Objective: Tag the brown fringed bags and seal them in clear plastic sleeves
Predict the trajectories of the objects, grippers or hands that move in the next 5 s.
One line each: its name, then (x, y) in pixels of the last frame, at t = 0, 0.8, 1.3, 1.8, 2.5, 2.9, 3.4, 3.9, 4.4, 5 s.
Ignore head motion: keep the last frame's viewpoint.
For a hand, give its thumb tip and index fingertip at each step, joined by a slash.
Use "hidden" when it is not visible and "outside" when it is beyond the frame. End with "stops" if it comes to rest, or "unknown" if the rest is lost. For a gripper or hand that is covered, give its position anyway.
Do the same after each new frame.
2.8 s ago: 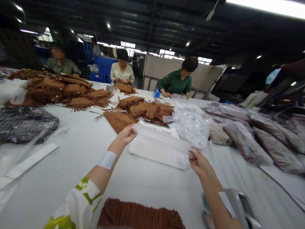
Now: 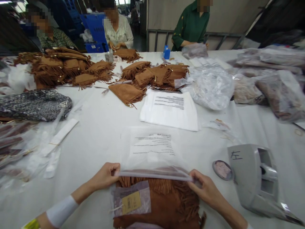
clear plastic sleeve with printed text: (153, 153) (152, 164) (150, 172) (149, 179) (156, 179) (157, 174) (155, 177) (153, 177) (154, 176) (154, 184)
left hand: (121, 175)/(113, 176) (114, 192)/(108, 192) (112, 201)/(106, 208) outside/(112, 215) (112, 208)/(111, 211) (112, 203)/(114, 204) (128, 205)/(131, 193) (202, 200)/(198, 199) (222, 208)/(217, 204) (214, 224)/(224, 226)
right hand: (189, 181)/(192, 183) (188, 201)/(191, 205) (192, 195)/(192, 195) outside outside/(193, 221) (196, 206)/(193, 208) (206, 218)/(198, 205) (218, 225)/(209, 221) (205, 211)/(197, 208) (182, 208)/(183, 202)

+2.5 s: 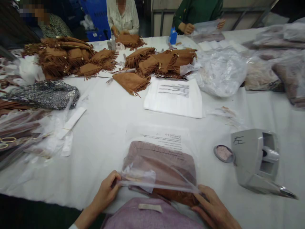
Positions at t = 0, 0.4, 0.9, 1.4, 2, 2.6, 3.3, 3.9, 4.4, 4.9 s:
brown fringed bag with tag: (161, 170) (161, 170) (161, 170) (161, 170) (161, 170) (161, 170) (161, 170) (153, 172) (148, 173) (142, 204)
clear plastic sleeve with printed text: (160, 159) (161, 155) (158, 157) (155, 154) (156, 152) (156, 157) (158, 159) (157, 157) (155, 156) (156, 160)
left hand: (121, 180)/(120, 183) (121, 177)/(122, 177) (134, 178)/(137, 168) (202, 176)/(198, 176) (221, 183)/(216, 180) (211, 193)/(220, 194) (122, 171)/(124, 171) (148, 173)/(147, 174) (135, 182)/(132, 180) (118, 167)/(123, 162)
right hand: (195, 206)/(192, 193) (196, 182)/(194, 183) (204, 191)/(198, 181) (215, 196)/(208, 193) (204, 186)/(197, 183) (183, 183)/(184, 179) (178, 183)/(165, 174) (153, 167)/(148, 157) (158, 165)/(152, 158) (202, 175)/(205, 165)

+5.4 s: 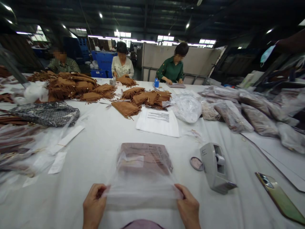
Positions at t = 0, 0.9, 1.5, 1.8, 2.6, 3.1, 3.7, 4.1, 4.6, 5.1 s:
brown fringed bag with tag: (144, 160) (144, 160) (139, 164) (139, 163) (138, 166) (143, 182) stops
clear plastic sleeve with printed text: (144, 174) (142, 182) (142, 181) (142, 183) (139, 183) (141, 185) (145, 193) (142, 190) (144, 183) (143, 186)
left hand: (109, 188)/(107, 190) (110, 210)/(99, 220) (171, 169)/(169, 160) (171, 173)/(170, 161) (102, 217)/(103, 208) unknown
right hand: (177, 191)/(176, 186) (174, 198)/(179, 198) (185, 204)/(185, 214) outside (147, 177)/(144, 166) (187, 198)/(182, 184) (182, 214)/(172, 206) (176, 207)/(170, 205) (177, 188)/(175, 193) (178, 185)/(177, 195)

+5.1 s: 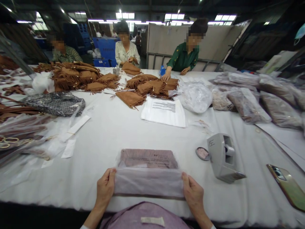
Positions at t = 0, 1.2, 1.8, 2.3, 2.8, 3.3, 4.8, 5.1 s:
left hand: (114, 170)/(116, 174) (115, 166)/(117, 168) (135, 178)/(138, 171) (164, 193)/(168, 175) stops
right hand: (184, 174)/(183, 183) (182, 173)/(181, 179) (181, 175)/(180, 180) (182, 175)/(182, 183) (233, 180)/(231, 178) unknown

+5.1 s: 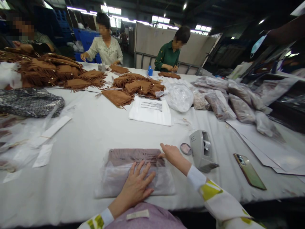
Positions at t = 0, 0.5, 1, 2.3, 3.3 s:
piece of clear tape: hidden hidden (214, 161) (113, 170) (108, 167)
left hand: (151, 189)/(155, 173) (126, 182)/(128, 166) (109, 180)/(111, 167) (108, 177)/(109, 164) (108, 177)/(108, 164)
right hand: (157, 155)/(160, 154) (153, 162)/(155, 171) (218, 158)/(215, 163) (117, 171)/(120, 175) (114, 165)/(115, 167)

